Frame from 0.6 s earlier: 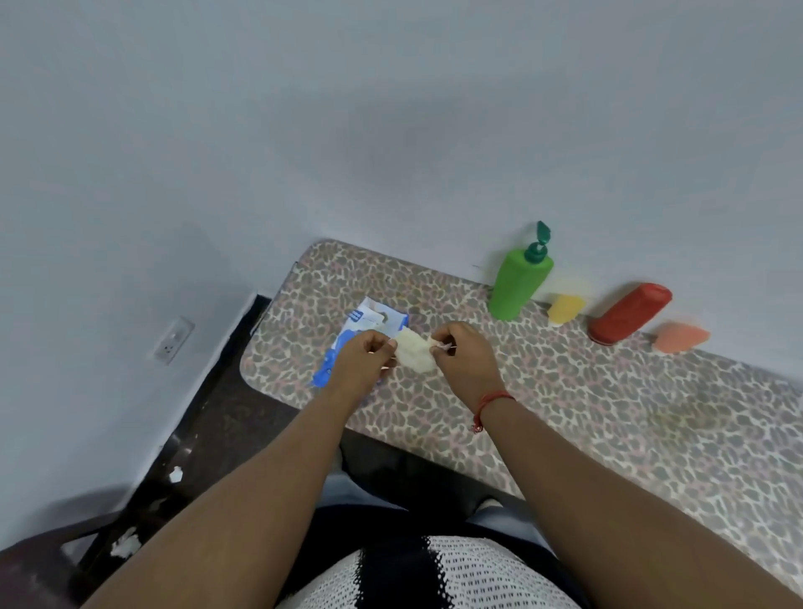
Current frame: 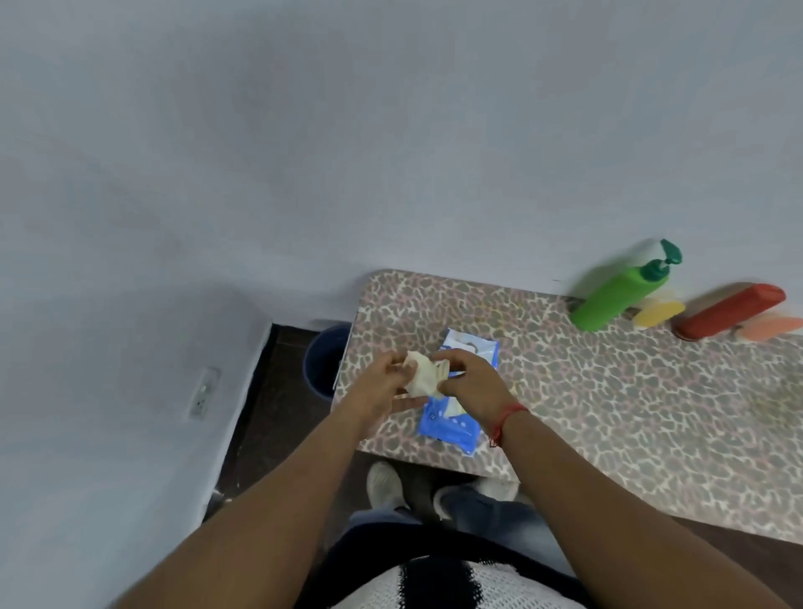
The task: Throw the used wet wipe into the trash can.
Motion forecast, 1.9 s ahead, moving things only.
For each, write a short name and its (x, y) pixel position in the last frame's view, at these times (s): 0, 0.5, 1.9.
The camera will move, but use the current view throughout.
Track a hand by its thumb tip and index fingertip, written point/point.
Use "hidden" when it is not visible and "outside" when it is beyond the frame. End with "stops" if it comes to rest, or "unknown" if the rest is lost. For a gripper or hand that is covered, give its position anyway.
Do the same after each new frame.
crumpled off-white wet wipe: (424, 374) (344, 361) (327, 358)
left hand: (412, 364)/(415, 360) (324, 357)/(324, 348) (318, 361)/(320, 360)
right hand: (440, 385)/(430, 358) (371, 365)/(372, 360) (328, 371)/(336, 360)

